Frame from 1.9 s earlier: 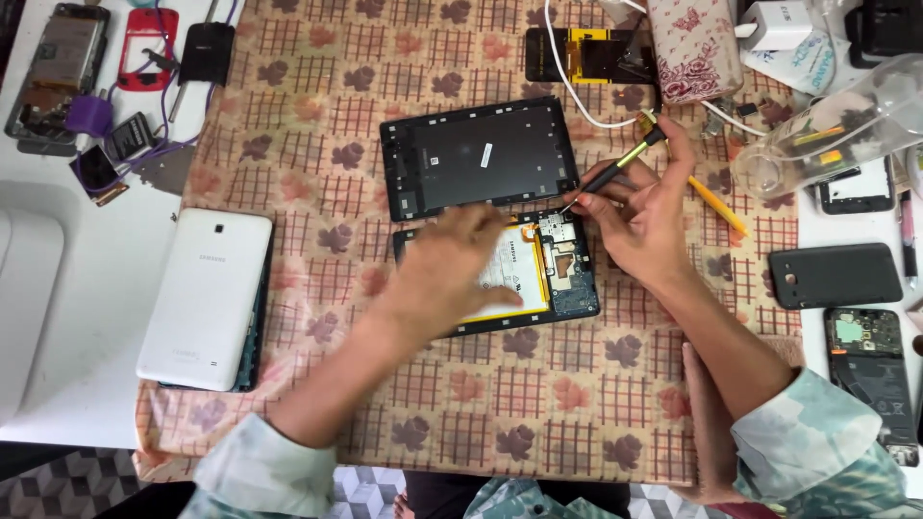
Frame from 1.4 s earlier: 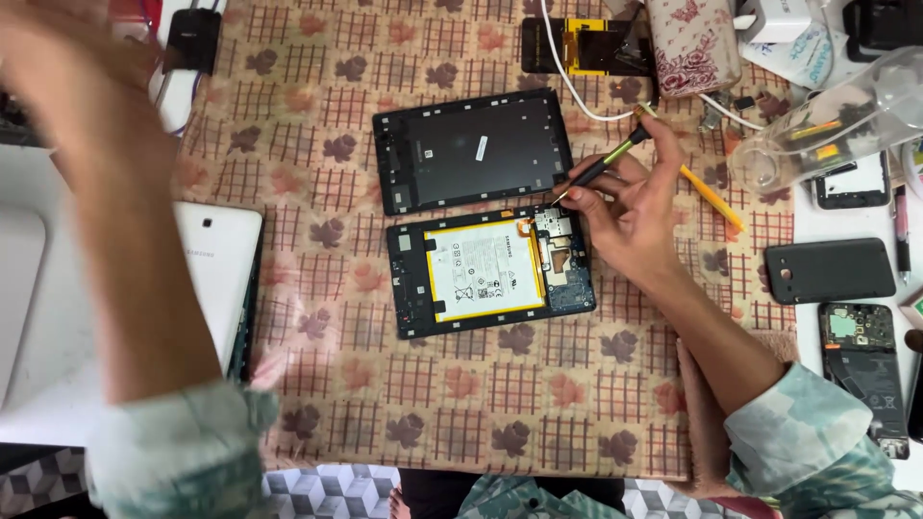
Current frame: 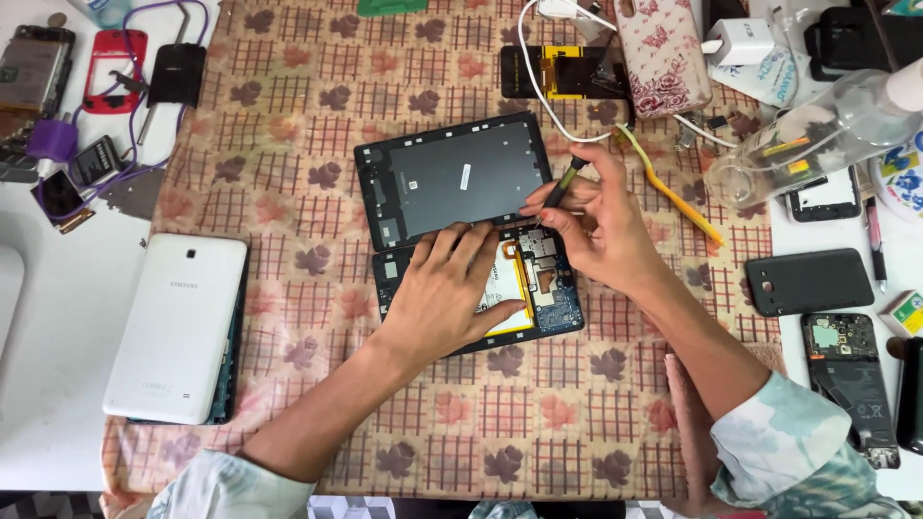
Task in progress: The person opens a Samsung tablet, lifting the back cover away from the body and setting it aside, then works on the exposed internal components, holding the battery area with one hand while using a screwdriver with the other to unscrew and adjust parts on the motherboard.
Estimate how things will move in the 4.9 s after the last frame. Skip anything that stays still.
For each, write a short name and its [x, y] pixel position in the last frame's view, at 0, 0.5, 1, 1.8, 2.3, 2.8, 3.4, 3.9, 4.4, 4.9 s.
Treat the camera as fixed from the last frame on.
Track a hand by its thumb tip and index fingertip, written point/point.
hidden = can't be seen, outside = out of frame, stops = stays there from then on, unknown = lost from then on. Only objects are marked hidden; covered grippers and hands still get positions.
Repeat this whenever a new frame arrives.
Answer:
left hand: [516, 306]/[489, 234] [522, 307]/[490, 236] [521, 307]/[489, 236] [520, 305]/[490, 235] [520, 305]/[491, 235] [519, 305]/[489, 234] [520, 306]/[500, 235] [537, 334]/[522, 258] [538, 339]/[524, 256] [538, 342]/[524, 257]
right hand: [546, 214]/[572, 151] [546, 212]/[572, 140] [549, 207]/[576, 131] [546, 203]/[581, 127] [539, 207]/[572, 131] [541, 208]/[572, 129] [542, 205]/[576, 125] [534, 219]/[553, 138] [537, 206]/[560, 137] [543, 209]/[561, 134]

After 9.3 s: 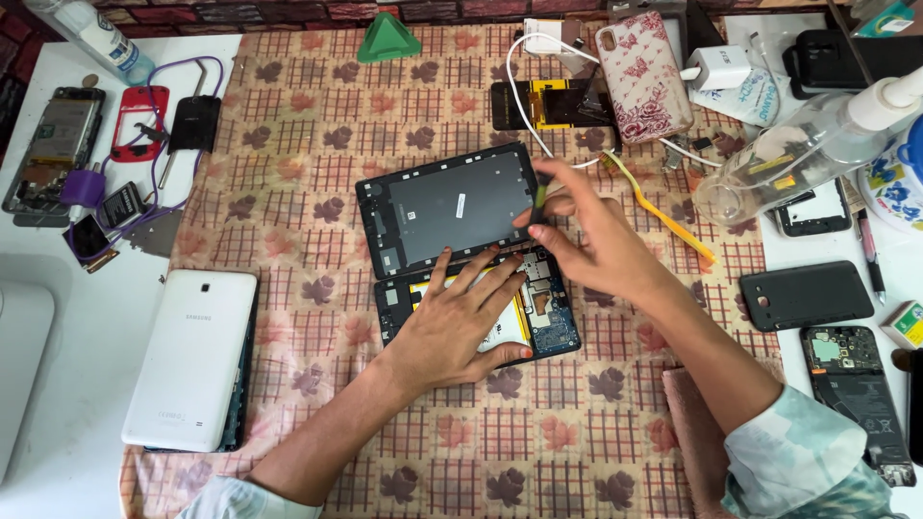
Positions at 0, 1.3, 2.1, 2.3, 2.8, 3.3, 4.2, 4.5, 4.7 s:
black and green screwdriver: [537, 212] [534, 215] [536, 214] [540, 209] [587, 193] [583, 197] [567, 199] [565, 201] [560, 203]
left hand: [531, 356]/[516, 277] [527, 353]/[514, 277] [526, 355]/[513, 279] [524, 353]/[512, 280] [496, 271]/[524, 252] [501, 257]/[528, 244] [522, 294]/[496, 264] [523, 297]/[496, 266] [527, 300]/[496, 259]
right hand: [523, 234]/[529, 158] [521, 242]/[532, 161] [526, 238]/[535, 163] [535, 232]/[540, 158] [572, 197]/[610, 108] [561, 207]/[601, 123] [546, 214]/[592, 140] [546, 217]/[587, 143] [544, 222]/[587, 153]

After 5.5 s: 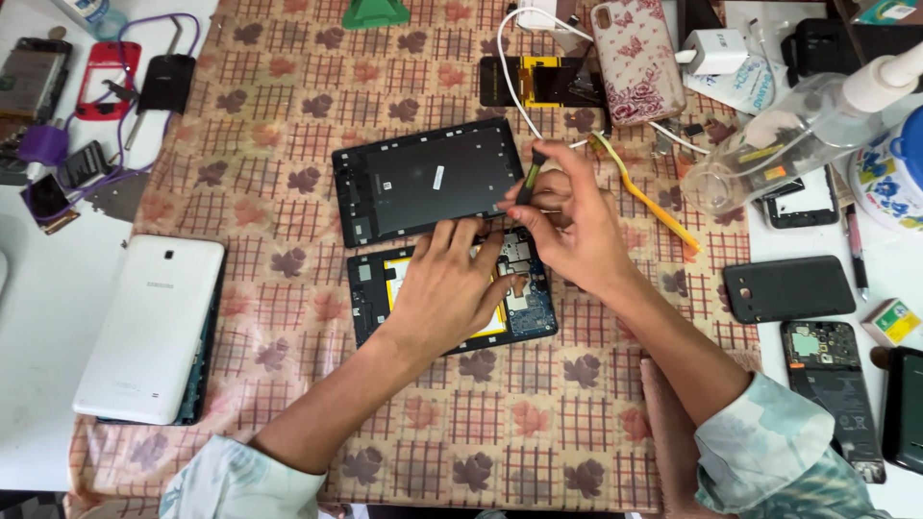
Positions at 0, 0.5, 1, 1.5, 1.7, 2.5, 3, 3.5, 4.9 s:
black and green screwdriver: [525, 193] [527, 187] [529, 183] [554, 166] [557, 166] [551, 173] [549, 176] [544, 176] [496, 211]
opened tablet body with exposed battery: [451, 296] [449, 295] [448, 295] [447, 296] [447, 296] [446, 297] [445, 297] [442, 294] [434, 305]
left hand: [513, 282]/[494, 242] [505, 271]/[493, 242] [497, 251]/[496, 234] [500, 238]/[495, 234] [501, 232]/[491, 232] [449, 176]/[432, 185] [439, 188]/[424, 196] [438, 244]/[437, 178] [477, 367]/[455, 243]
right hand: [517, 211]/[538, 143] [519, 211]/[541, 134] [523, 208]/[547, 124] [536, 185]/[582, 94] [536, 185]/[580, 92] [533, 191]/[575, 98] [533, 195]/[574, 104] [535, 199]/[572, 118] [490, 232]/[503, 159]

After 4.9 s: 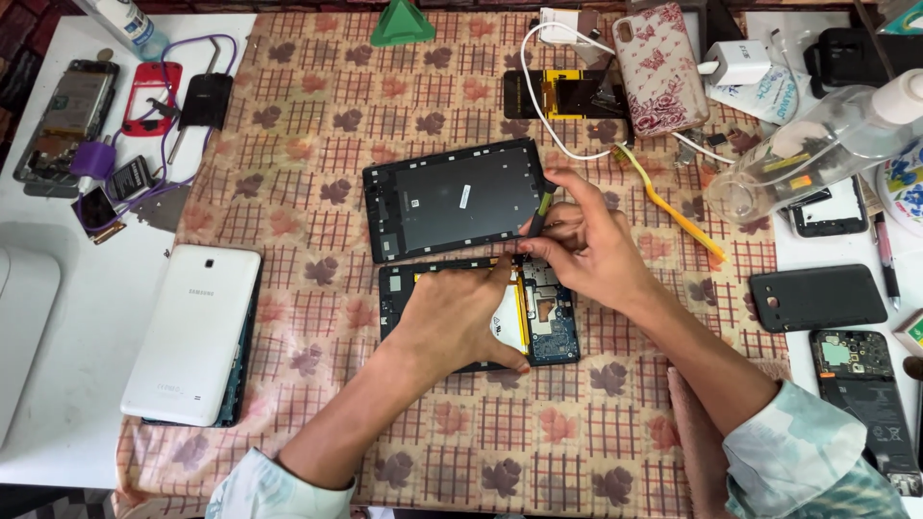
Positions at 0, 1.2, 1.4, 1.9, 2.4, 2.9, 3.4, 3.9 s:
black and green screwdriver: [538, 221] [538, 210] [534, 213] [537, 202] [531, 209] [532, 209] [524, 217] [522, 218]
left hand: [518, 375]/[497, 252] [537, 338]/[480, 256] [534, 330]/[482, 240] [509, 304]/[479, 284] [517, 300]/[490, 250] [523, 312]/[505, 268] stops
right hand: [531, 241]/[547, 171] [526, 231]/[544, 163] [524, 234]/[545, 160] [521, 227]/[548, 152] [522, 232]/[538, 160] [521, 231]/[544, 160] [510, 238]/[531, 172] [509, 240]/[525, 171]

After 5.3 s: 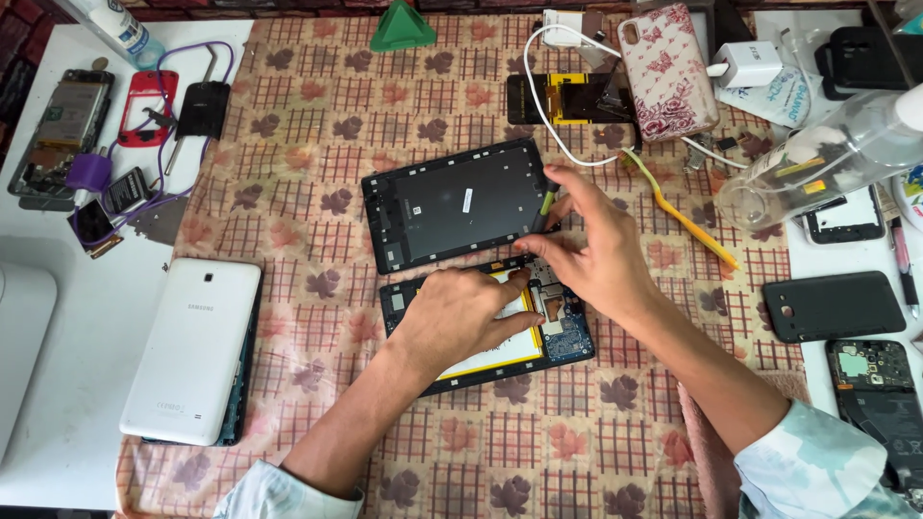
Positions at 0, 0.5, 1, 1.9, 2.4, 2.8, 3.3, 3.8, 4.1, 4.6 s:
left hand: [539, 324]/[518, 286] [537, 313]/[509, 268] [540, 316]/[513, 270] [537, 309]/[512, 270] [536, 307]/[511, 273] [533, 299]/[507, 258] [532, 300]/[504, 260] [536, 296]/[506, 260] [534, 297]/[506, 261] [528, 285]/[507, 257]
right hand: [522, 242]/[549, 167] [537, 242]/[543, 166] [518, 247]/[544, 170] [527, 237]/[542, 171] [518, 243]/[537, 177] [525, 240]/[540, 178] [520, 247]/[534, 185] [530, 235]/[540, 168] [537, 239]/[531, 172] [528, 236]/[540, 170]

